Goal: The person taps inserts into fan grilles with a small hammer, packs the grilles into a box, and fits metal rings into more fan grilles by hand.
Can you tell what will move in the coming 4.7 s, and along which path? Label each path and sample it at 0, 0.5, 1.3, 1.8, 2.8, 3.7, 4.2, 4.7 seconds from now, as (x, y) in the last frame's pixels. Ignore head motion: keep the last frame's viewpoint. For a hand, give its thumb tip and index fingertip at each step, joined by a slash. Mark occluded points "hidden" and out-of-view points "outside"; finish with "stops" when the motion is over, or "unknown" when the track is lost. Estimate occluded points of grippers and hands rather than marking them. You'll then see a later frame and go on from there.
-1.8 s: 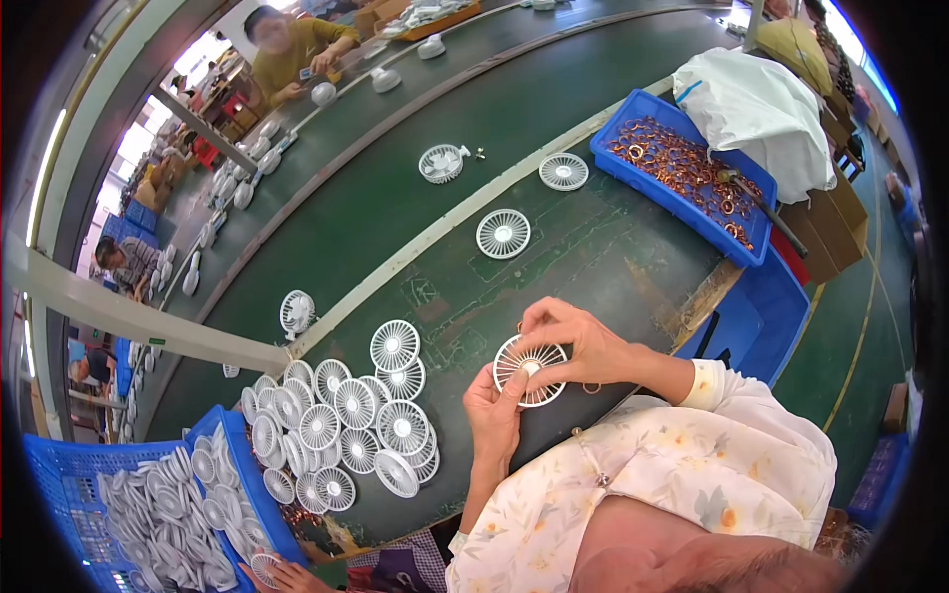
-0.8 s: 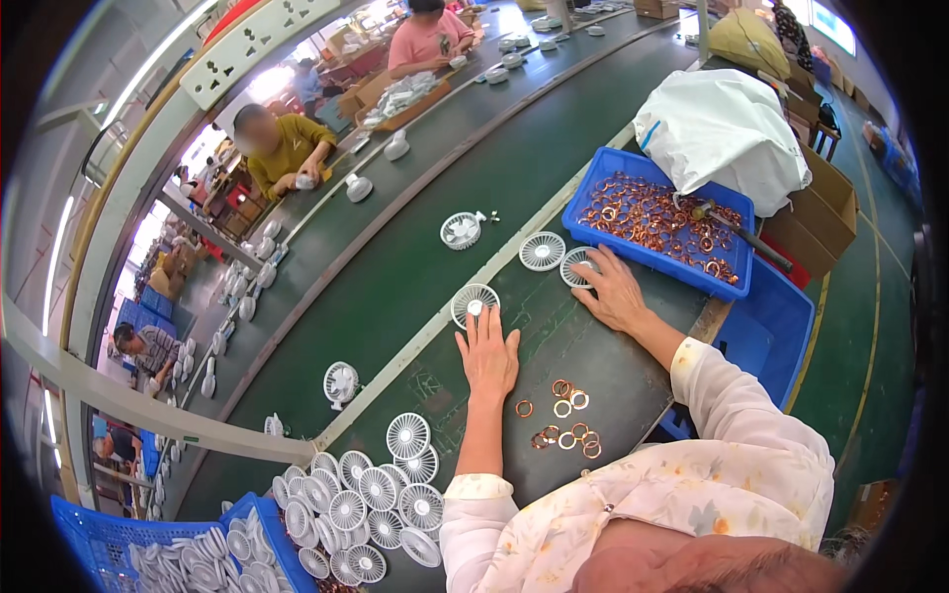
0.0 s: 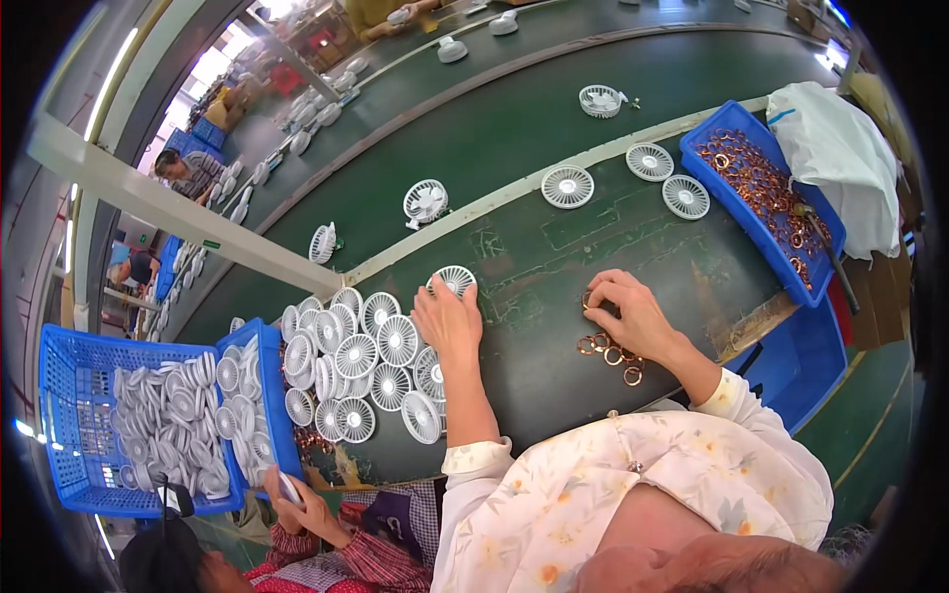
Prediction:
white round fan grille: (452, 288) (563, 300) (582, 326) (611, 314) (632, 210) stops
white round fan grille: (432, 372) (432, 372) (432, 372) (432, 372) (448, 318) (558, 323) (577, 316) (583, 317)
copper metal ring: hidden hidden hidden hidden (622, 300) (619, 313) (579, 316) (593, 306)
left hand: (470, 292)/(429, 274) (552, 297)/(556, 292) (561, 313)/(574, 313) (606, 318)/(605, 293) (473, 330)/(438, 304) (546, 312)/(548, 308) (563, 319)/(568, 310) (567, 318)/(576, 309)
right hand: (591, 316)/(594, 309) (608, 321)/(597, 300) (591, 340)/(582, 328) (609, 319)/(610, 290) (619, 314)/(633, 310) (617, 311)/(610, 308) (587, 326)/(583, 306) (597, 320)/(592, 301)

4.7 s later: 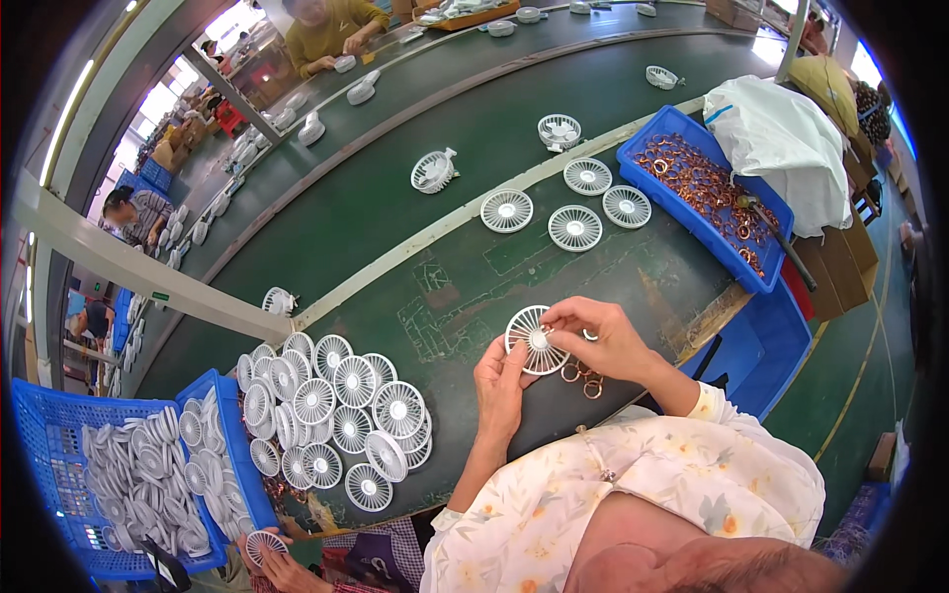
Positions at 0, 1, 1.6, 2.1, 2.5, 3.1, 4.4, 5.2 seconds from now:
white round fan grille: (537, 339) (531, 340) (541, 348) (562, 358) (609, 303) (666, 250) stops
white round fan grille: (377, 375) (377, 375) (377, 375) (377, 375) (377, 375) (378, 373) (515, 337) (528, 349)
copper metal ring: (546, 328) (551, 337) (539, 348) hidden hidden hidden hidden hidden
copper metal ring: hidden hidden hidden hidden hidden (575, 306) (547, 331) hidden
left hand: (520, 343)/(528, 333) (513, 344)/(522, 334) (521, 349)/(533, 341) (551, 358)/(550, 345) (571, 351)/(546, 318) (408, 370)/(373, 357) (494, 339)/(501, 330) (511, 347)/(519, 338)
right hand: (551, 341)/(543, 323) (558, 342)/(548, 328) (547, 360)/(540, 344) (559, 362)/(551, 328) (608, 310)/(606, 295) (585, 301)/(578, 297) (553, 339)/(541, 325) (536, 359)/(528, 348)

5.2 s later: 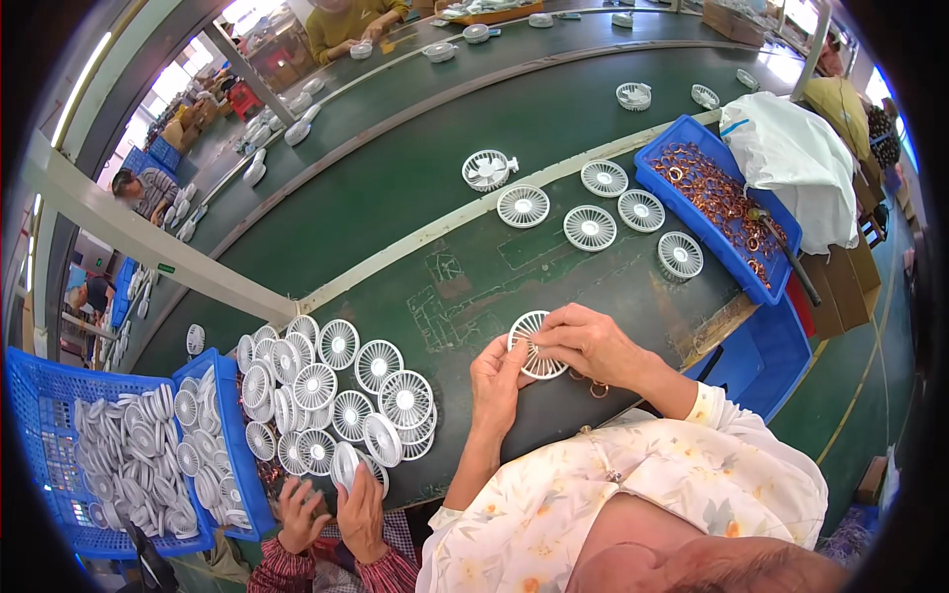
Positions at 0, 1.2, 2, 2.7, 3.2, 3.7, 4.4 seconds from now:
white round fan grille: (538, 344) (474, 238) stops
white round fan grille: (378, 365) (372, 367) (460, 323) (531, 336) (531, 347) (502, 321) (422, 268)
copper metal ring: hidden (565, 311) (555, 344) (533, 338) (532, 347) hidden hidden
left hand: (521, 341)/(529, 333) (423, 346)/(389, 330) (449, 327)/(452, 322) (513, 341)/(521, 330) (513, 337)/(525, 330) (499, 317)/(494, 300) (445, 292)/(434, 262)
right hand: (546, 355)/(538, 343) (567, 321)/(571, 316) (553, 341)/(543, 337) (542, 347)/(534, 326) (542, 356)/(534, 340) (534, 340)/(532, 318) (569, 355)/(571, 352)

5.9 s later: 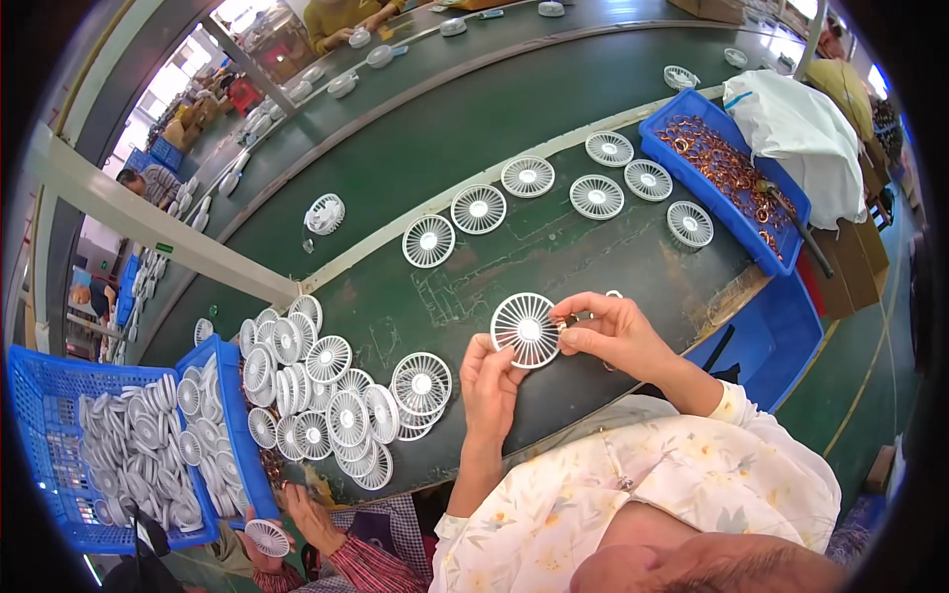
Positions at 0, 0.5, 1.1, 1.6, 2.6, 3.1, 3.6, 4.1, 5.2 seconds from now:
white round fan grille: (526, 329) (519, 343) (535, 367) (548, 254) (548, 226) stops
white round fan grille: (421, 382) (421, 382) (421, 382) (421, 382) (432, 375) (468, 342) (503, 299) stops
white round fan grille: hidden hidden hidden hidden hidden (429, 364) (449, 335) stops
white round fan grille: hidden hidden hidden hidden hidden (413, 380) (442, 359) stops
white round fan grille: hidden hidden hidden hidden hidden (405, 368) (394, 336) stops
white round fan grille: (328, 359) (328, 359) (328, 359) (328, 359) (328, 359) (328, 359) (327, 357) (327, 356) (513, 354)
copper metal ring: (565, 323) (526, 345) hidden hidden hidden hidden hidden hidden hidden
copper metal ring: hidden hidden hidden (614, 297) (619, 292) (623, 293) (628, 303) (604, 318) (603, 319)
left hand: (503, 347)/(502, 344) (510, 362)/(507, 335) (520, 380)/(525, 355) (540, 272)/(540, 249) (468, 392)/(415, 339) (481, 358)/(454, 319) (372, 326)/(337, 319) (347, 356)/(301, 340) (501, 354)/(494, 345)
right hand: (566, 334)/(551, 316) (536, 361)/(526, 339) (542, 379)/(534, 365) (611, 308)/(608, 290) (623, 305)/(623, 283) (623, 299)/(620, 288) (634, 308)/(633, 300) (606, 319)/(597, 320) (617, 302)/(590, 301)

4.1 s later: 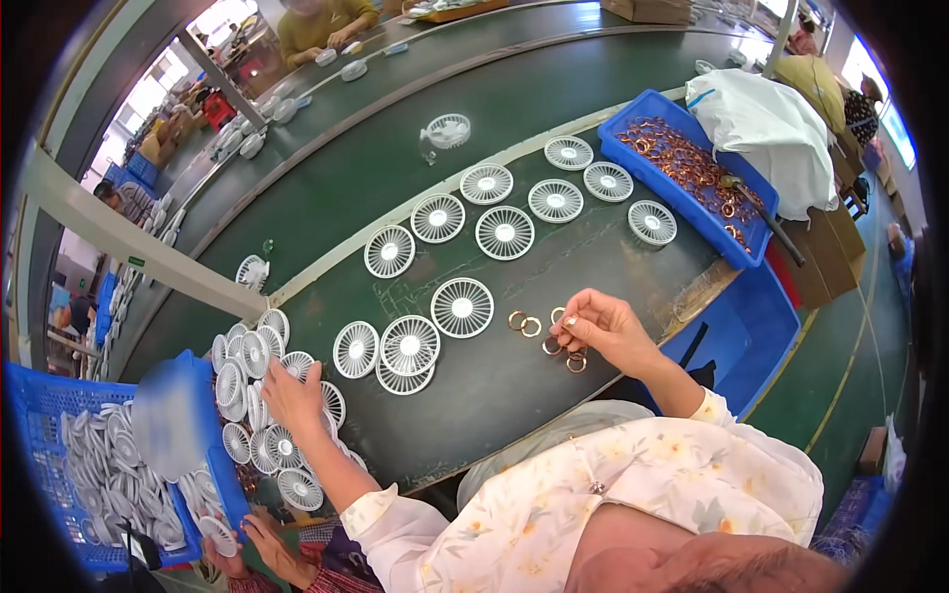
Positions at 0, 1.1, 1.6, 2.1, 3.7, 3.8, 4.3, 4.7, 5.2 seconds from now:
white round fan grille: (297, 372) (474, 360) (465, 372) (423, 387) (511, 337) (504, 336) (513, 329) (524, 330) (545, 343)
copper metal ring: (565, 320) (563, 321) (552, 298) hidden hidden hidden hidden hidden hidden
copper metal ring: hidden hidden hidden hidden (573, 322) (540, 326) (520, 331) hidden hidden
left hand: (316, 371)/(270, 356) (463, 361)/(456, 353) (453, 367)/(446, 360) (416, 386)/(408, 373) (488, 338)/(497, 324) (484, 344)/(492, 330) (507, 352)/(507, 334) (515, 351)/(516, 333) (529, 351)/(527, 344)
right hand: (568, 321)/(559, 323) (576, 303)/(550, 304) (560, 278)/(539, 281) unknown

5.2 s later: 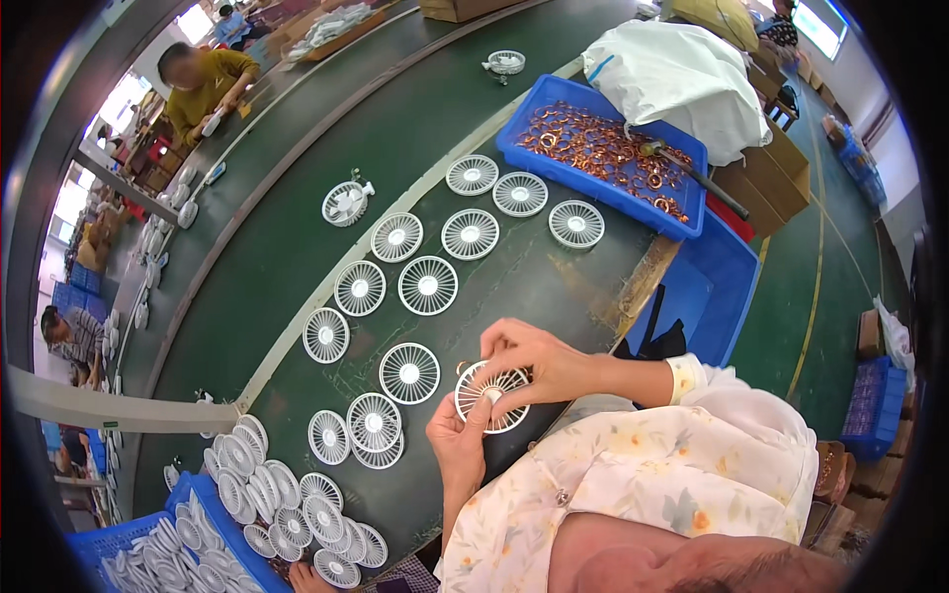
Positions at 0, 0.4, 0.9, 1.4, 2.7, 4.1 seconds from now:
white round fan grille: (492, 396) (503, 377) (529, 251) stops
white round fan grille: hidden hidden hidden hidden (405, 403) (480, 298)
copper metal ring: hidden hidden hidden (471, 354) (445, 386) hidden
left hand: (483, 398)/(480, 390) (503, 385)/(495, 371) (390, 427)/(358, 411) (300, 428)/(271, 427) (404, 421)/(393, 414) (486, 321)/(486, 293)
right hand: (495, 405)/(478, 380) (502, 373)/(497, 373) (524, 300)/(510, 278) (480, 363)/(483, 359) (454, 395)/(434, 381) (506, 370)/(507, 360)

